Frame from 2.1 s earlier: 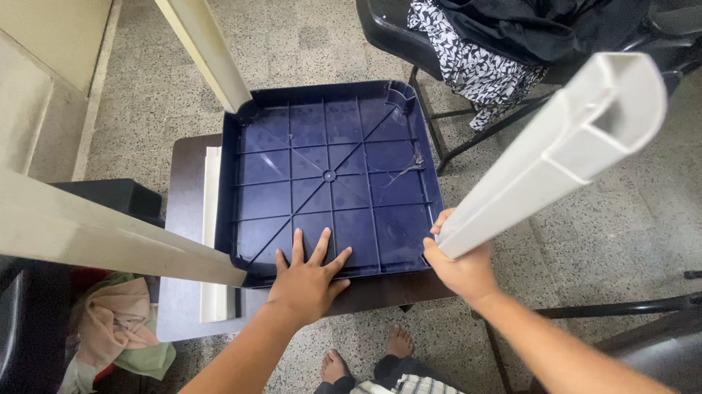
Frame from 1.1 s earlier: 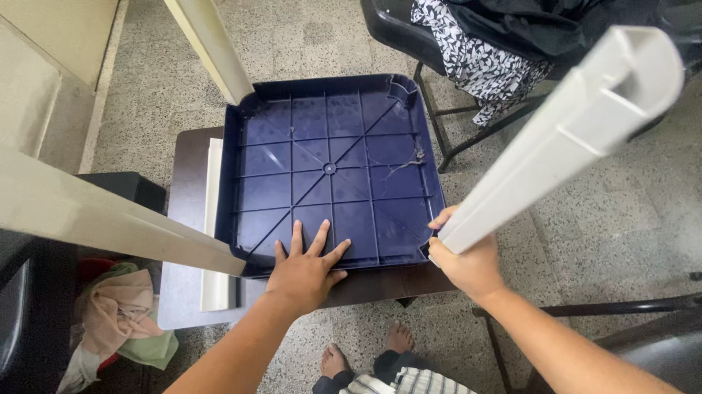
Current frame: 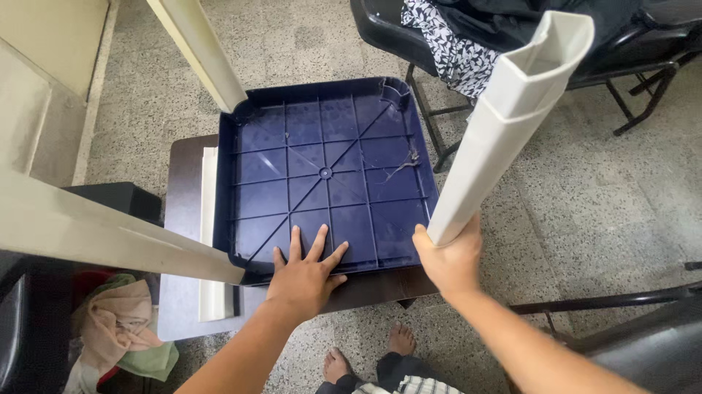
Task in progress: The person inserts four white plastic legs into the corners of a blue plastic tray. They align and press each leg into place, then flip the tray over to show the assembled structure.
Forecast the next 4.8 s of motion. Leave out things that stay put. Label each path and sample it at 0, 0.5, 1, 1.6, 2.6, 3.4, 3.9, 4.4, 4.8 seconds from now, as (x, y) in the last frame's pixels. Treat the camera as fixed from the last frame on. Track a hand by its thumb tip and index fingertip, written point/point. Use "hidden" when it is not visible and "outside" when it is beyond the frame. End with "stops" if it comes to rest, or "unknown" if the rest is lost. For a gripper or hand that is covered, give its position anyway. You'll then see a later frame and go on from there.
white plastic leg: (494, 137) (479, 130) (428, 126) (363, 187) (354, 196) (479, 128) (493, 123) (506, 153) (542, 168)
left hand: (345, 280)/(345, 243) (344, 280)/(346, 244) (344, 282)/(343, 244) (386, 200)/(377, 180) (334, 196)/(358, 220) (349, 275)/(338, 245) stops
right hand: (420, 230)/(450, 208) (422, 230)/(449, 204) (411, 230)/(432, 202) (356, 269)/(361, 242) (431, 223)/(437, 190) (420, 227)/(441, 202) (422, 227)/(435, 215) (421, 233)/(447, 207) (447, 218)/(469, 198)

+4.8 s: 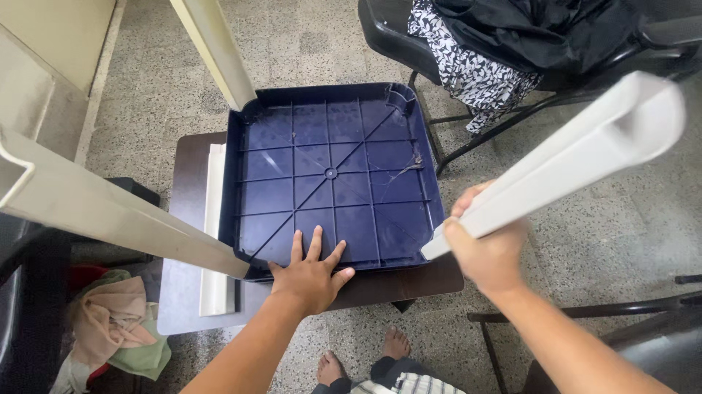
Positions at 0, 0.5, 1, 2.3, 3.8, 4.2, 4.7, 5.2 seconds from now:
white plastic leg: (548, 170) (542, 173) (522, 185) (512, 192) (502, 201) (492, 201) (475, 216) (521, 183)
left hand: (352, 271)/(342, 242) (353, 271)/(343, 241) (412, 271)/(391, 210) (559, 216)/(557, 176) (515, 235)/(532, 173) (509, 234)/(532, 185) (508, 237)/(537, 179) (385, 277)/(376, 242)
right hand: (454, 217)/(476, 197) (452, 216)/(473, 196) (552, 126)/(585, 86) (518, 154)/(559, 147) (448, 98)/(407, 41) (464, 114)/(427, 48) (401, 134)/(405, 59) (549, 167)/(582, 51)

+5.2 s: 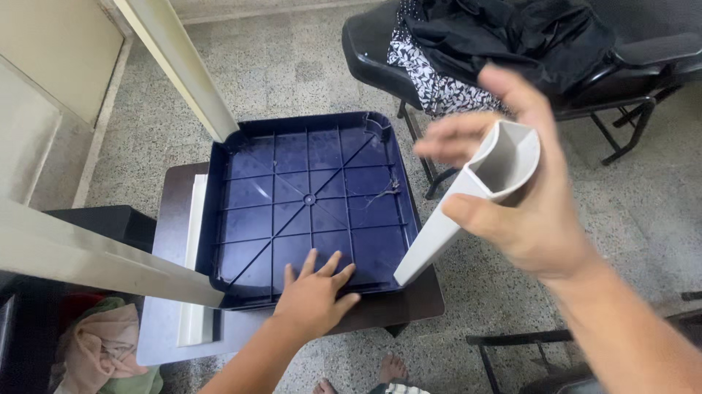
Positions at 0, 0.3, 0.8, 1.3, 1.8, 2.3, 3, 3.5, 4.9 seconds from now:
white plastic leg: (455, 208) (451, 215) (448, 211) (468, 201) (468, 201) (455, 207) (353, 274) (315, 296) (73, 264)
left hand: (357, 299)/(350, 265) (343, 301)/(342, 279) (341, 298)/(341, 277) (329, 292)/(326, 272) (307, 310)/(299, 327) (281, 290)/(283, 308) (283, 279)/(244, 260) (263, 275)/(247, 258) (232, 294)/(212, 286)
right hand: (459, 196)/(484, 92) (444, 190)/(474, 160) (436, 190)/(471, 150) (419, 263)/(462, 245) (430, 308)/(451, 300) (400, 289)/(403, 257) (378, 296)/(367, 278) (392, 292)/(394, 259) (330, 295)/(337, 296)

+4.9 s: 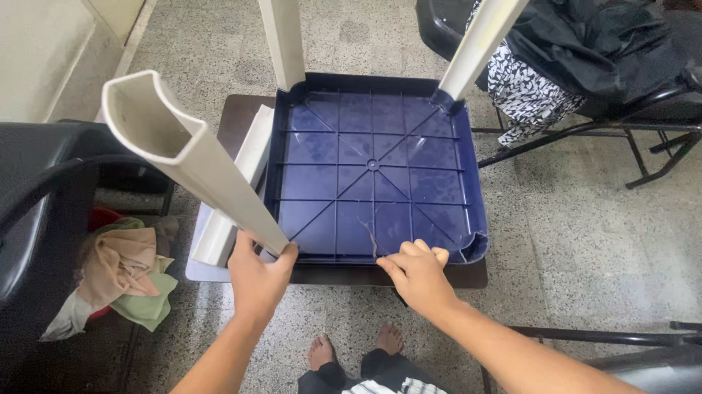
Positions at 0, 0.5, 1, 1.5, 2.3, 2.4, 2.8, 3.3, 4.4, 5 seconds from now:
white plastic leg: (247, 170) (247, 170) (220, 221) (235, 115) (350, 182) (372, 163) (453, 132) (541, 131) (570, 185) (642, 178)
left hand: (292, 244)/(271, 232) (252, 258)/(238, 220) (243, 268)/(201, 254) (215, 240)/(186, 210) (239, 155)/(251, 110) (238, 175)/(242, 123) (304, 299)/(293, 306) (343, 263)/(338, 236) (346, 269)/(347, 252) (348, 268)/(347, 250)
right hand: (381, 265)/(385, 267) (380, 263)/(386, 267) (378, 261)/(386, 264) (357, 234)/(361, 222) (386, 228)/(387, 202) (404, 220)/(416, 200) (429, 194)/(461, 173) (467, 207)/(497, 175) (466, 242)/(485, 219) (535, 202)/(630, 143)

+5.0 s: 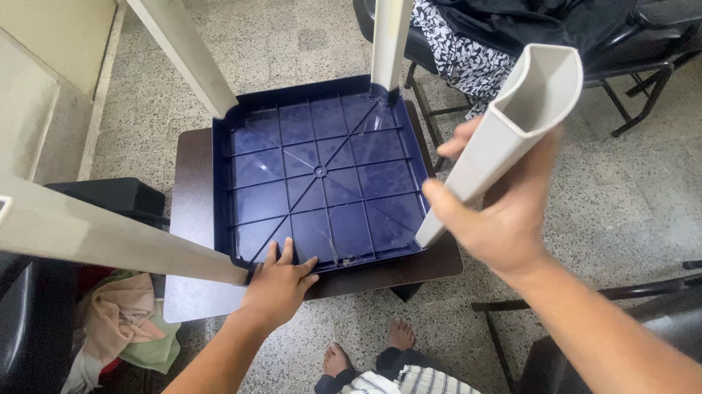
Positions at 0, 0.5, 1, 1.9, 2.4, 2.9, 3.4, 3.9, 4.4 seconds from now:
white plastic leg: (110, 239) (110, 239) (110, 239) (110, 239) (110, 239) (110, 239) (110, 239) (91, 243) (116, 234)
white plastic leg: (488, 153) (522, 161) (553, 137) (577, 79) (534, 137) (506, 175) (524, 150) (531, 161) (531, 168)
left hand: (315, 277)/(315, 259) (416, 265)/(394, 197) (547, 201)/(545, 152) (556, 187)/(547, 157) (550, 193)/(558, 154) (538, 194)/(552, 154) (446, 224)/(435, 146) (308, 243)/(294, 210) (296, 295)/(294, 292)
right hand: (435, 188)/(505, 112) (498, 153)/(550, 103) (520, 114)/(522, 50) (512, 117)/(485, 38) (379, 115)/(382, 32) (426, 135)/(416, 69) (623, 43)/(551, 54) (440, 211)/(428, 187) (447, 241)/(421, 216)

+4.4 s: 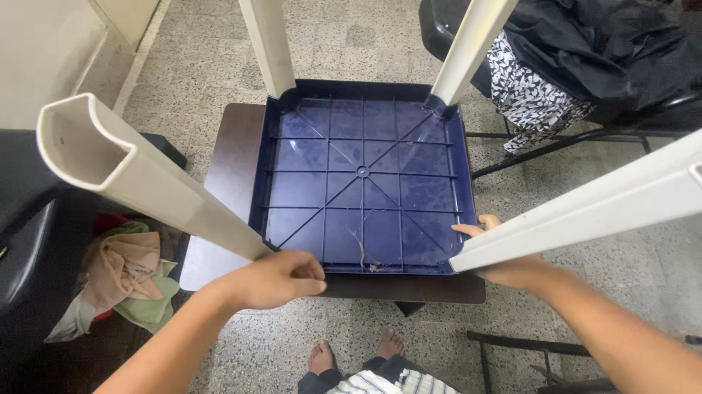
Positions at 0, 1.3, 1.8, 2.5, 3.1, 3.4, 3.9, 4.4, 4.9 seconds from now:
blue plastic tray: (363, 175) (357, 181) (353, 186) (345, 143) (344, 138) (347, 136) (337, 112) (313, 16) (333, 16)
white plastic leg: (159, 192) (138, 107) (162, 32) outside outside outside outside hidden hidden
white plastic leg: (581, 210) (612, 117) (563, 45) outside outside outside outside hidden hidden
left hand: (320, 289)/(316, 284) (248, 278)/(243, 235) (195, 194)/(209, 164) (132, 23)/(191, 62) (87, 140)/(205, 117) (219, 207)/(241, 174) (196, 151)/(216, 119) outside outside
right hand: (473, 265)/(452, 234) (485, 275)/(487, 231) (523, 224)/(512, 120) (562, 77)/(501, 82) (546, 149)/(484, 124) (468, 210)/(455, 177) (473, 184)/(467, 130) (527, 48)/(508, 30) outside

